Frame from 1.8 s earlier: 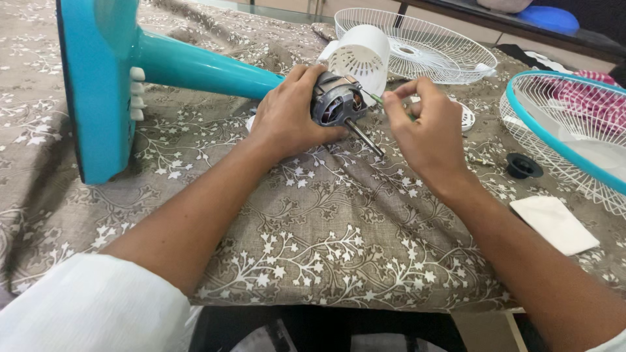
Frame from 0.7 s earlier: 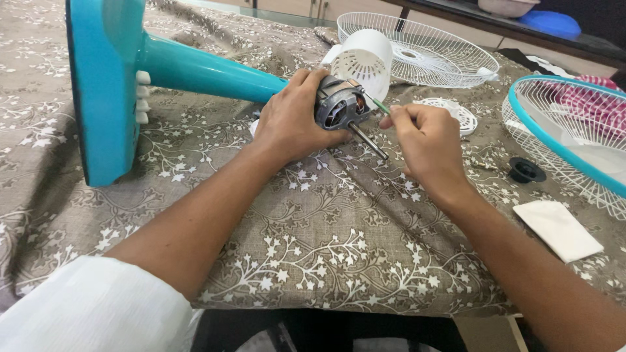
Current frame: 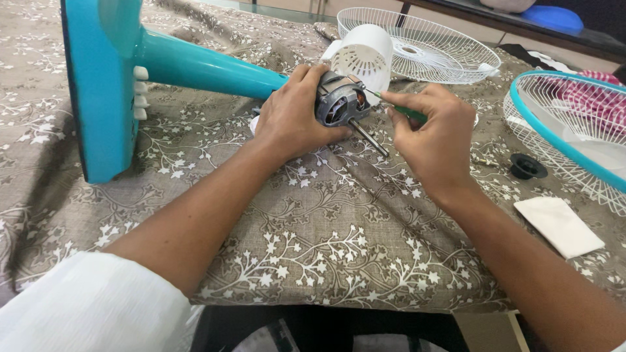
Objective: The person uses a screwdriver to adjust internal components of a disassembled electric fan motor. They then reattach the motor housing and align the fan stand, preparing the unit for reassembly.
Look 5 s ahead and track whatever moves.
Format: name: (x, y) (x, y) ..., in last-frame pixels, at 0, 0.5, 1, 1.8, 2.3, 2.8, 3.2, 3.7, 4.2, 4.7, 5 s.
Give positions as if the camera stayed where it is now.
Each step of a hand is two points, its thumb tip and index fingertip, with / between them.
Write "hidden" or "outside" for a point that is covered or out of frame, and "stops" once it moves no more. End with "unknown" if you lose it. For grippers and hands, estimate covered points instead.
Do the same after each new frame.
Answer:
green screwdriver: (397, 107) (391, 110) (388, 104) (395, 109) (389, 106) (388, 106) (385, 102) (382, 88) (387, 92) (387, 89) (381, 86)
left hand: (347, 138)/(322, 65) (347, 138)/(323, 65) (348, 138)/(322, 66) (347, 138)/(322, 64) (348, 137)/(322, 66) (346, 138)/(322, 66) (346, 138)/(315, 63) (345, 123)/(307, 61) (340, 121)/(310, 58) (339, 122)/(309, 55) (340, 121)/(306, 55)
right hand: (389, 111)/(384, 89) (387, 116)/(389, 112) (396, 111)/(397, 106) (392, 115)/(392, 105) (392, 113)/(397, 122) (389, 108)/(400, 107) (389, 102)/(386, 116) (385, 85)/(382, 95) (378, 95)/(380, 89) (393, 81)/(387, 101) (382, 83)/(387, 94)

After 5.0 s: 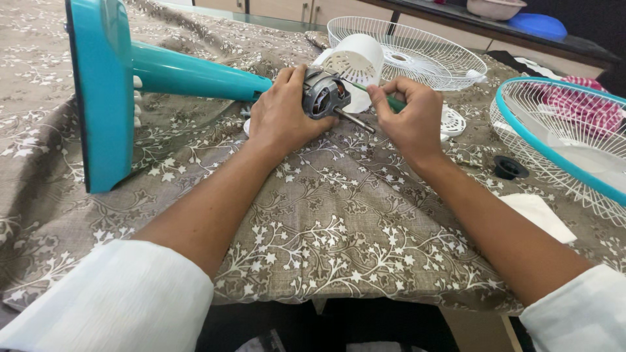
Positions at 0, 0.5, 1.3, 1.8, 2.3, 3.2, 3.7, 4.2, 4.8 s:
right hand: (370, 88)/(376, 99) (366, 94)/(376, 94) (361, 98)/(371, 98) (364, 92)/(362, 104) (360, 102)/(371, 102) (361, 103)/(361, 102) (362, 91)/(363, 90) (361, 101)/(362, 96) (368, 90)/(364, 101)

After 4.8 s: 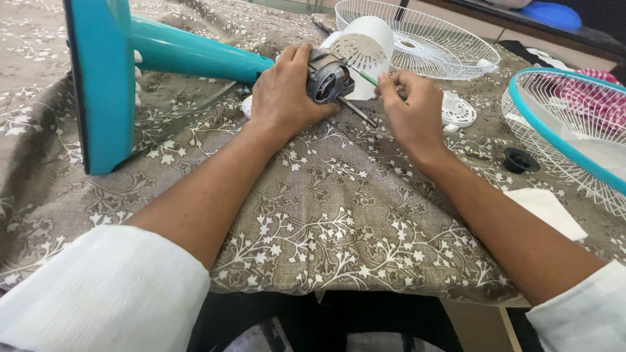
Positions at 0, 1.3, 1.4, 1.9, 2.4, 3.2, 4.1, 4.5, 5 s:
right hand: (381, 74)/(376, 86) (378, 85)/(374, 96) (377, 90)/(374, 94) (375, 87)/(374, 71) (375, 85)/(374, 102) (374, 81)/(382, 87) (374, 90)/(385, 85) (369, 86)/(383, 73) (372, 89)/(374, 84)

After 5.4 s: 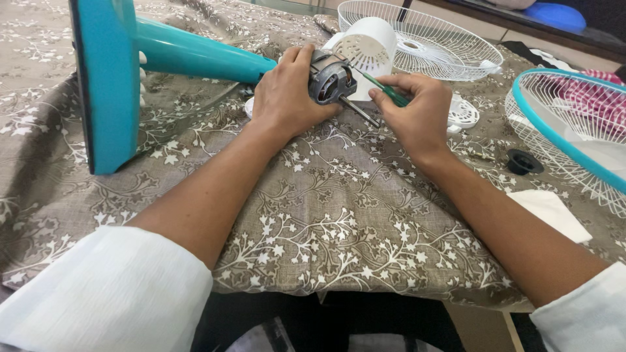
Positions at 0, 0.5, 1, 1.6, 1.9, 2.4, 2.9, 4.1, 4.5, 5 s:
green screwdriver: (379, 86) (376, 78) (383, 81) (377, 79) (381, 79) (373, 75) (381, 78) (380, 63) (376, 68) (374, 80)
right hand: (374, 92)/(375, 82) (378, 79)/(381, 76) (372, 85)/(374, 74) (376, 83)/(378, 83) (374, 83)/(378, 76) (377, 77)/(375, 83) (379, 86)/(380, 75) (350, 75)/(357, 63) (382, 81)/(385, 76) (380, 84)/(376, 85)

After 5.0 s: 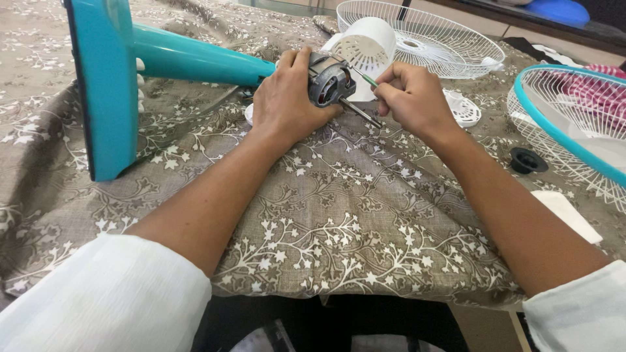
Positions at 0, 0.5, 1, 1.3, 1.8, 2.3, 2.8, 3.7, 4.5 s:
right hand: (379, 87)/(375, 88) (371, 88)/(367, 89) (371, 84)/(366, 72) (379, 75)/(371, 83) (369, 88)/(372, 84) (368, 85)/(369, 78) (376, 88)/(372, 92) (377, 86)/(370, 89) (374, 74)/(373, 73)

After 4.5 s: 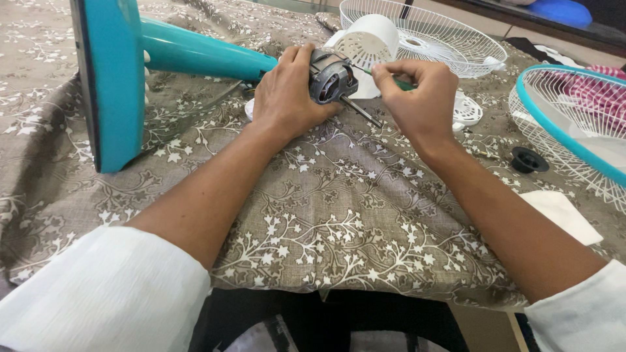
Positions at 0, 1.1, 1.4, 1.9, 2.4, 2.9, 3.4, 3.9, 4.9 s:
green screwdriver: (376, 73) (375, 78) (375, 76) (387, 76) (375, 76) (386, 74) (376, 72) (390, 70) (386, 81)
right hand: (378, 70)/(378, 69) (379, 68)/(378, 79) (376, 75)/(377, 82) (375, 80)/(375, 66) (377, 78)/(375, 89) (375, 75)/(378, 68) (383, 71)/(378, 82) (380, 76)/(383, 61) (377, 86)/(387, 82)

